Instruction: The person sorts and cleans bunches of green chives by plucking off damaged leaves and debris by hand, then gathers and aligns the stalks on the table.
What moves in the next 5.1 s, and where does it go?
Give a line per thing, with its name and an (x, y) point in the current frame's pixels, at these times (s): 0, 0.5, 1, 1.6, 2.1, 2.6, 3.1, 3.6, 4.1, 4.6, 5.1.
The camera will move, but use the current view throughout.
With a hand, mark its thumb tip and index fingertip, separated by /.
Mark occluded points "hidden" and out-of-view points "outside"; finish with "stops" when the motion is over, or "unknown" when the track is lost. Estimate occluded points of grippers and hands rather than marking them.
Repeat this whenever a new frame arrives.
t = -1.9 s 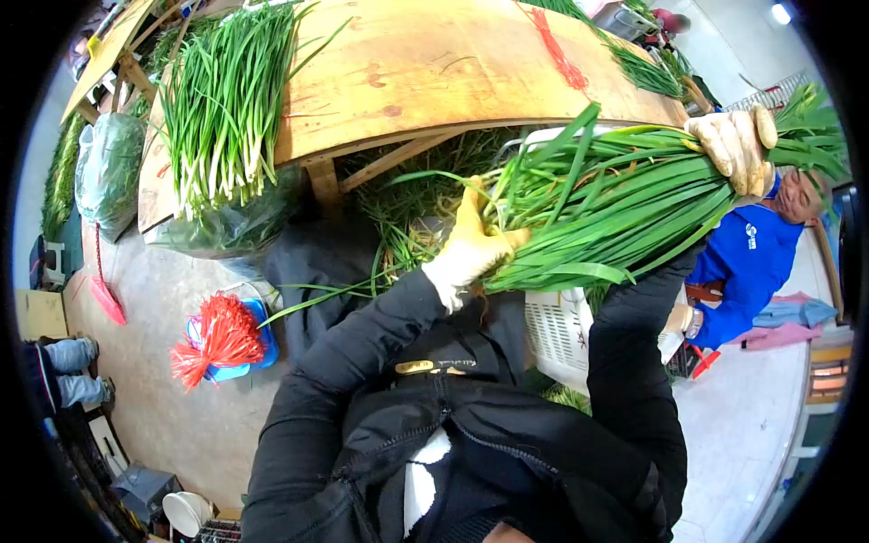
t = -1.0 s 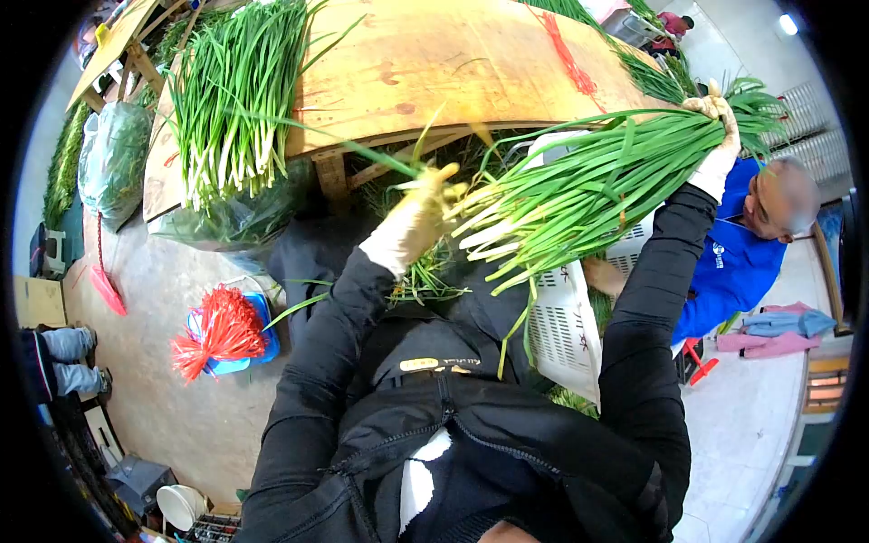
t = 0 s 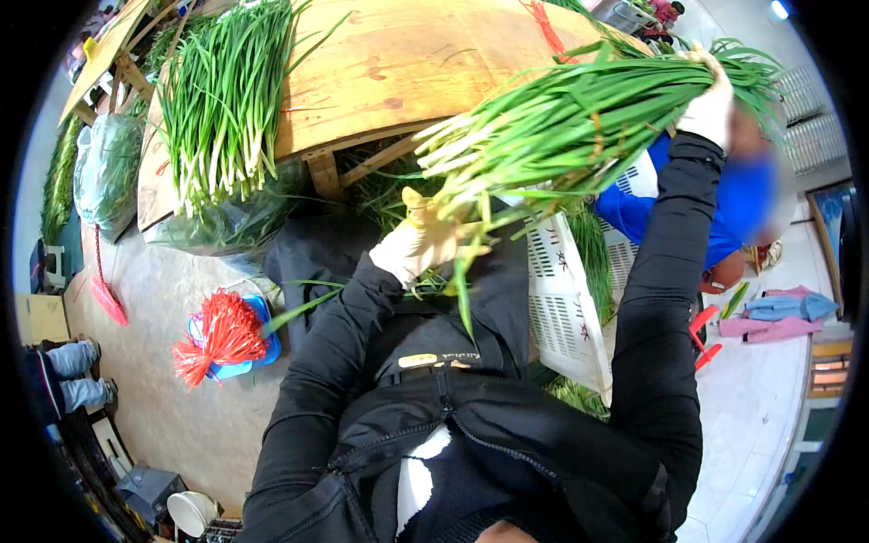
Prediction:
large bunch of green chives: (584, 119) (579, 95) (550, 94) (516, 104) (609, 109) (617, 245) (585, 298) (611, 290) (569, 153) (360, 33) (358, 148)
left hand: (414, 192)/(478, 188) (383, 232)/(392, 233) (408, 192)/(425, 199) (417, 199)/(424, 196) (367, 228)/(365, 231) (415, 214)/(429, 210) (473, 221)/(492, 227) (374, 210)/(359, 197) (388, 201)/(383, 195) (408, 120)/(374, 75) (214, 66)/(236, 30)
right hand: (702, 54)/(694, 43) (699, 26)/(688, 16) (677, 8)/(672, 19) (647, 13)/(645, 18) (749, 67)/(735, 40) (773, 266)/(774, 274) (753, 368)/(746, 397) (769, 315)/(779, 328) (647, 85)/(629, 66) (387, 63)/(432, 26) (483, 193)/(473, 167)

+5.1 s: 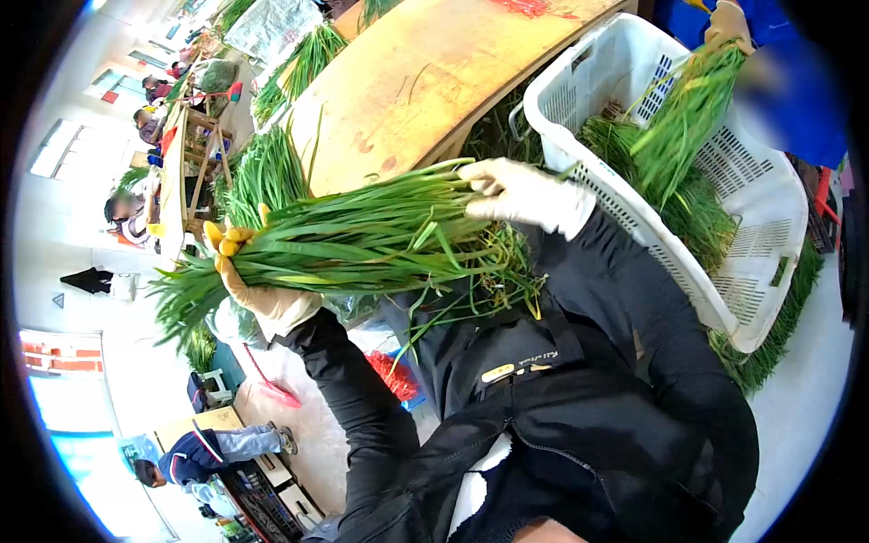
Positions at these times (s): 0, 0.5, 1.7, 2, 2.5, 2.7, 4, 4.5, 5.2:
large bunch of green chives: (346, 242) (347, 263) (341, 280) (325, 294) (319, 303) (309, 306) (303, 315) (317, 313) (324, 303)
left hand: (221, 265)/(218, 235) (230, 277)/(224, 249) (217, 293)/(229, 268) (207, 329)/(215, 303) (196, 342)/(202, 305) (188, 352)/(190, 317) (180, 374)/(181, 340) (188, 364)/(192, 329) (190, 358)/(196, 324)
right hand: (467, 212)/(461, 186) (455, 308)/(424, 247) (425, 221)/(419, 210) (490, 213)/(490, 205) (464, 222)/(460, 222) (507, 247)/(514, 250) (538, 220)/(531, 216) (429, 255)/(429, 244) (436, 248)/(408, 242)

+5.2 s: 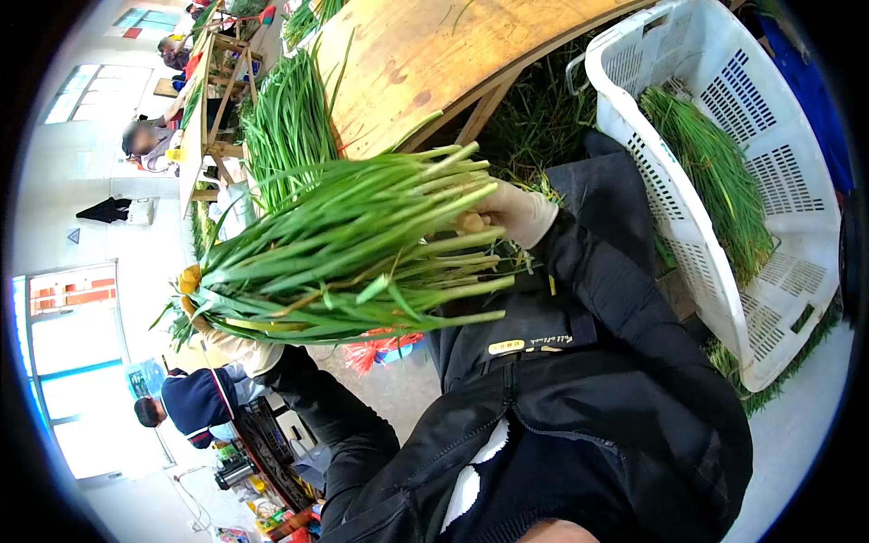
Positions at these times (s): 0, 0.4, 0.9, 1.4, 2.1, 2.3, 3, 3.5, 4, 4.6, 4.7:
large bunch of green chives: (333, 248) (337, 290) (328, 284) (326, 284) (326, 298) (315, 316) (292, 165) outside stops
small handful of chive stalks: hidden hidden hidden hidden hidden (490, 198) (506, 216) (499, 241) (462, 237) (407, 251) (402, 247)
left hand: (187, 306)/(196, 269) (193, 328)/(188, 310) (194, 339)/(194, 329) (185, 327)/(184, 314) (179, 358)/(185, 361) (184, 378)/(183, 381) (129, 120)/(140, 129) outside (486, 230)/(514, 217) (431, 249)/(450, 217) (438, 262)/(454, 229)
right hand: (463, 206)/(433, 193) (545, 193)/(533, 207) (439, 265)/(417, 194) (411, 250)/(389, 241) (503, 195)/(506, 190) (543, 169)/(542, 167) (549, 178)/(557, 178) (568, 189)/(566, 193) (533, 184)/(522, 203) (569, 235)/(559, 200) (483, 203)/(453, 170)

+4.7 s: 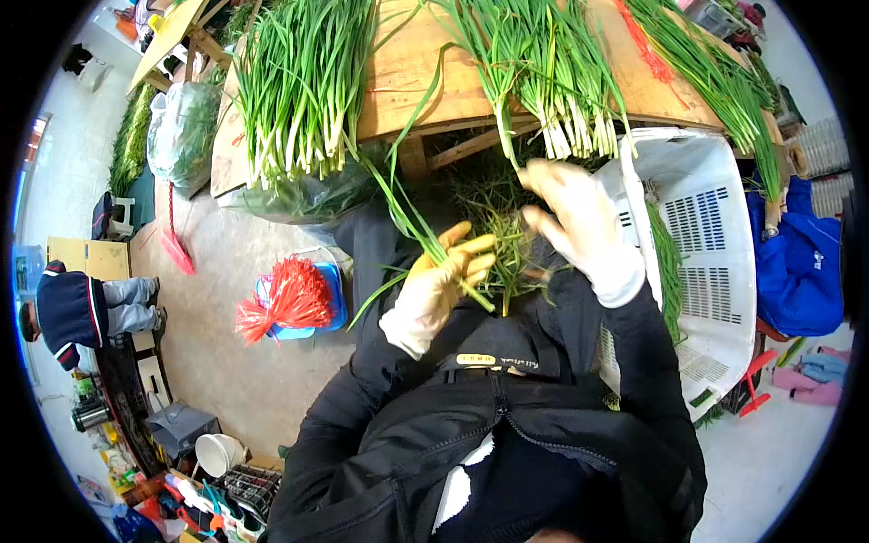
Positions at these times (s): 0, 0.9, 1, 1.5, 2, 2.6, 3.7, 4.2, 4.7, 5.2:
small handful of chive stalks: (414, 224) outside (487, 8) (473, 87) (481, 119) (479, 122) (504, 135) (464, 118) (498, 125) (495, 134)
left hand: (462, 255)/(470, 228) outside (506, 29)/(519, 33) (489, 129)/(506, 122) (499, 169)/(509, 164) (498, 164)/(516, 165) (526, 182)/(536, 172) (483, 158)/(491, 147) (508, 167)/(521, 157) (510, 177)/(519, 170)
right hand: (531, 217)/(527, 176) (583, 120)/(575, 92) (592, 162)/(573, 147) (608, 95)/(598, 108) (520, 131)/(528, 89) (558, 120)/(571, 141) (531, 196)/(535, 201) (538, 246)/(535, 273) (520, 214)/(494, 226) (510, 200)/(522, 206)

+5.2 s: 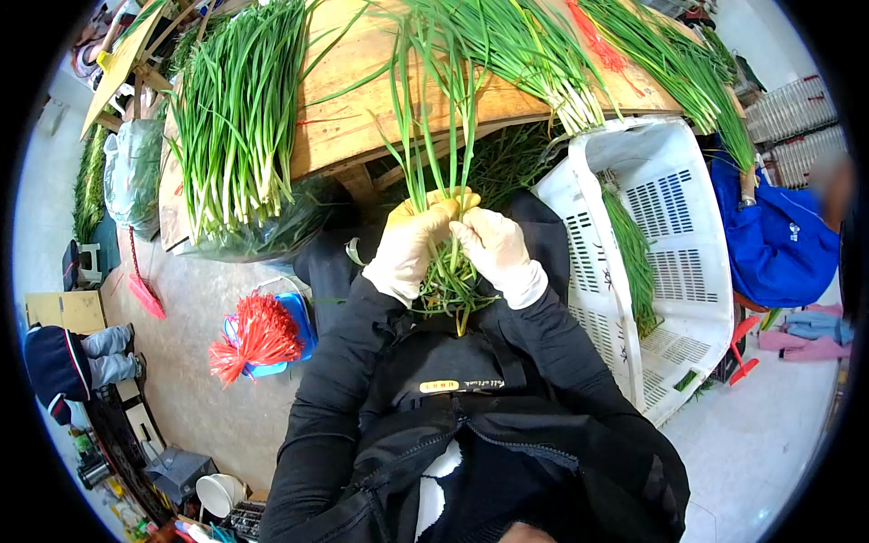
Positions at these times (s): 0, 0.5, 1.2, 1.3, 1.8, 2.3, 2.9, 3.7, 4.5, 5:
small handful of chive stalks: (432, 156) (408, 139) (416, 134) (415, 133) (417, 145) (418, 141) outside (439, 94) (437, 136) (193, 76)
left hand: (451, 203)/(462, 191) (419, 168)/(442, 160) (435, 184)/(446, 178) (438, 186)/(452, 180) (457, 209)/(464, 197) (452, 188)/(472, 183) outside (452, 145)/(472, 136) (448, 225)/(460, 217) (187, 161)/(192, 143)
right hand: (456, 224)/(469, 229) (485, 263)/(485, 287) (474, 190)/(475, 174) (487, 174)/(489, 140) (435, 123)/(450, 132) (465, 161)/(458, 143) (508, 227)/(489, 209) (511, 195)/(500, 209) (432, 81)/(394, 86) outside

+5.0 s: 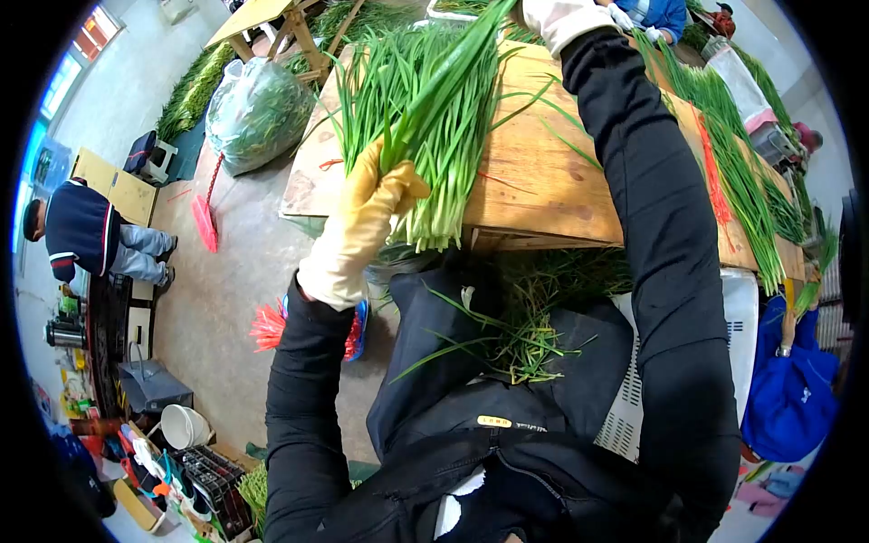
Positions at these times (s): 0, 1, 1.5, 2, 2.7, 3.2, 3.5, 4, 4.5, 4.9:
small handful of chive stalks: (441, 88) (406, 97) hidden hidden hidden hidden hidden hidden hidden hidden
small handful of chive stalks: hidden hidden hidden hidden (622, 202) (606, 211) (600, 212) (587, 210) (599, 221) (587, 237)
yellowed chive leaf: hidden hidden hidden hidden hidden (638, 208) (625, 217) (678, 318) hidden hidden
left hand: (405, 169)/(412, 151) (404, 177)/(392, 129) (420, 175)/(411, 129) (564, 242)/(570, 185) (627, 277)/(627, 269) (594, 290)/(596, 278) (593, 251)/(604, 256) (592, 237)/(604, 242) (605, 274)/(614, 257) (593, 297)/(603, 282)
right hand: outside (478, 18)/(473, 24) (695, 217)/(694, 206) (724, 224)/(728, 205) (648, 272)/(653, 256) (609, 239)/(603, 259) (602, 258)/(600, 268) (638, 378)/(620, 394) (599, 314)/(606, 314) (652, 295)/(626, 292)

